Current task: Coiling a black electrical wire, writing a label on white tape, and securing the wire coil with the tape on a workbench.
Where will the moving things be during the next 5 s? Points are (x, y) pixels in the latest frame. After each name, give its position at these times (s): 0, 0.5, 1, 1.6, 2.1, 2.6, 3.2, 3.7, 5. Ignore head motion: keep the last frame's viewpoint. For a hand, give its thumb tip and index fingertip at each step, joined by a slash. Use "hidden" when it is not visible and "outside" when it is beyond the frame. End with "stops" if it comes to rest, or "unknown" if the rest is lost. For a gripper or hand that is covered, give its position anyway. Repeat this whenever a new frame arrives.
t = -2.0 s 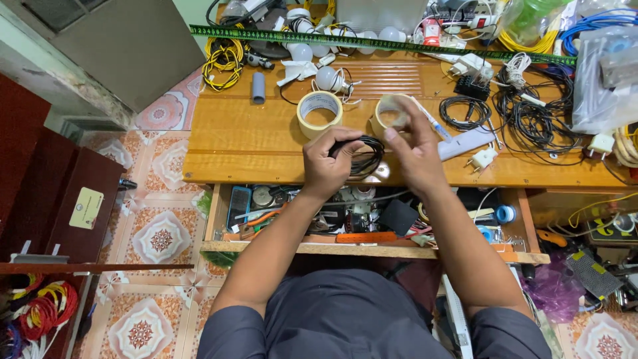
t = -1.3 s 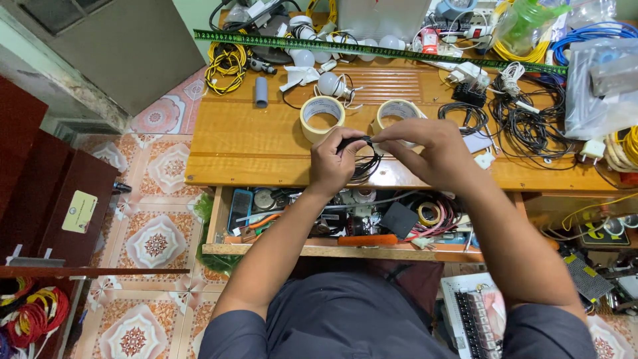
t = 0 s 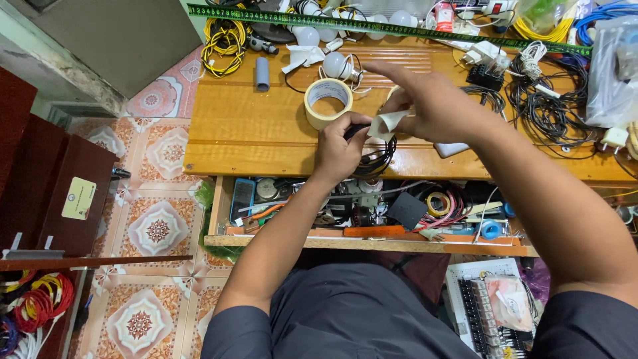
thick black wire coil: (370, 151) (371, 153) (370, 151) (370, 151) (372, 152) (381, 158) stops
strip of white tape: (387, 125) (383, 120) (384, 120) (381, 120) (384, 121) (390, 137) (380, 131) (373, 124) (380, 130)
left hand: (370, 127)/(371, 121) (367, 123)/(369, 118) (378, 125)/(371, 119) (377, 129)/(370, 124) (382, 131)/(370, 117) (396, 143)/(396, 132) (379, 132)/(379, 123) (376, 129)/(372, 117) (376, 135)/(377, 125)
right hand: (401, 128)/(365, 65) (387, 126)/(361, 68) (389, 129)/(371, 67) (384, 109)/(382, 103) (389, 109)/(387, 110) (387, 127)/(386, 122) (398, 122)/(402, 108) (381, 130)/(381, 120) (387, 130)/(386, 127)

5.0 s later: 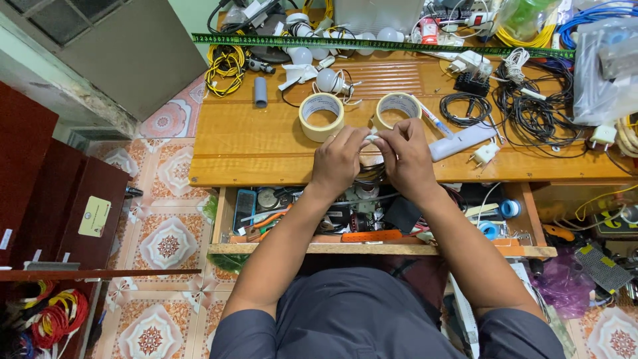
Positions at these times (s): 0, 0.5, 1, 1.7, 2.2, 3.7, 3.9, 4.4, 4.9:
strip of white tape: (372, 138) (374, 140) (369, 144) (372, 165) (377, 161) (371, 146) stops
left hand: (369, 142)/(370, 133) (370, 143)/(374, 134) (369, 147)/(370, 136) (377, 157)/(378, 158) (372, 149)/(376, 161) (365, 139)/(376, 132) (369, 141)/(376, 136) (371, 146)/(367, 144) (374, 137)/(370, 152)
right hand: (378, 137)/(377, 134) (377, 140)/(381, 138) (374, 148)/(377, 142) (380, 162)/(382, 168) (386, 151)/(384, 168) (378, 144)/(379, 134) (379, 142)/(380, 134) (381, 142)/(379, 140) (382, 138)/(380, 139)

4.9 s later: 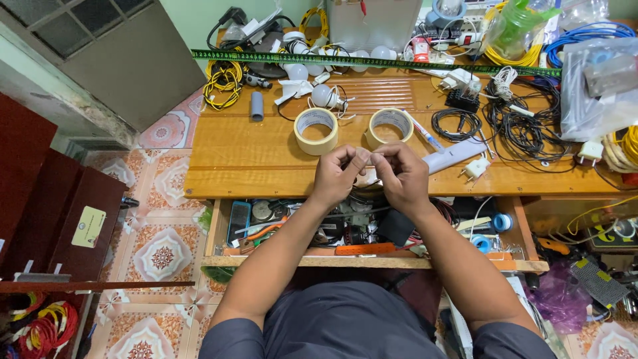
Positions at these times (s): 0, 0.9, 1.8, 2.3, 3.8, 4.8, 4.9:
thick black wire coil: (367, 174) (363, 175) (373, 160) (368, 160) (369, 168) (371, 144) (363, 141)
strip of white tape: (368, 160) (369, 169) (374, 168) (368, 165) (370, 157) (378, 117) (371, 115)
left hand: (369, 150)/(365, 165) (358, 160)/(365, 146) (373, 165)/(369, 158) (358, 158)/(362, 148) (371, 158)/(372, 163) (351, 151)/(358, 148) (336, 143)/(346, 141)
right hand: (376, 152)/(375, 152) (379, 158)/(374, 153) (385, 155)/(386, 137) (380, 155)/(378, 146) (378, 157)/(380, 156) (392, 140)/(379, 145) (385, 147)/(377, 149)

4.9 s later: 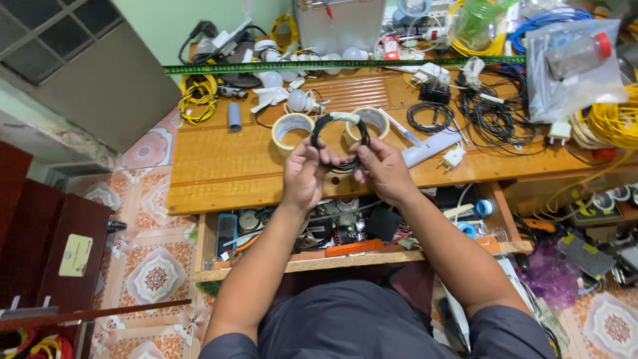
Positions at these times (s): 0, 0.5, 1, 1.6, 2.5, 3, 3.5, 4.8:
thick black wire coil: (340, 143) (299, 129) (213, 172) (215, 167) stops
strip of white tape: (345, 117) (306, 101) (224, 155) (229, 151) stops
thin black wire coil with loose tail: (430, 117) (430, 117) (430, 117) (479, 68) (453, 56) (451, 36) outside (68, 129)
left hand: (313, 147)/(323, 144) (268, 130)/(270, 120) (187, 161)/(192, 157) (224, 161)/(220, 153) (429, 69)/(422, 53) (430, 37)/(435, 43) outside (24, 166)/(28, 144)
right hand: (361, 147)/(354, 149) (371, 139)/(372, 120) (442, 111)/(453, 105) (493, 59)/(490, 53) (473, 75)/(478, 72) (440, 98)/(469, 61) (448, 96)/(445, 100) (489, 99)/(495, 73)

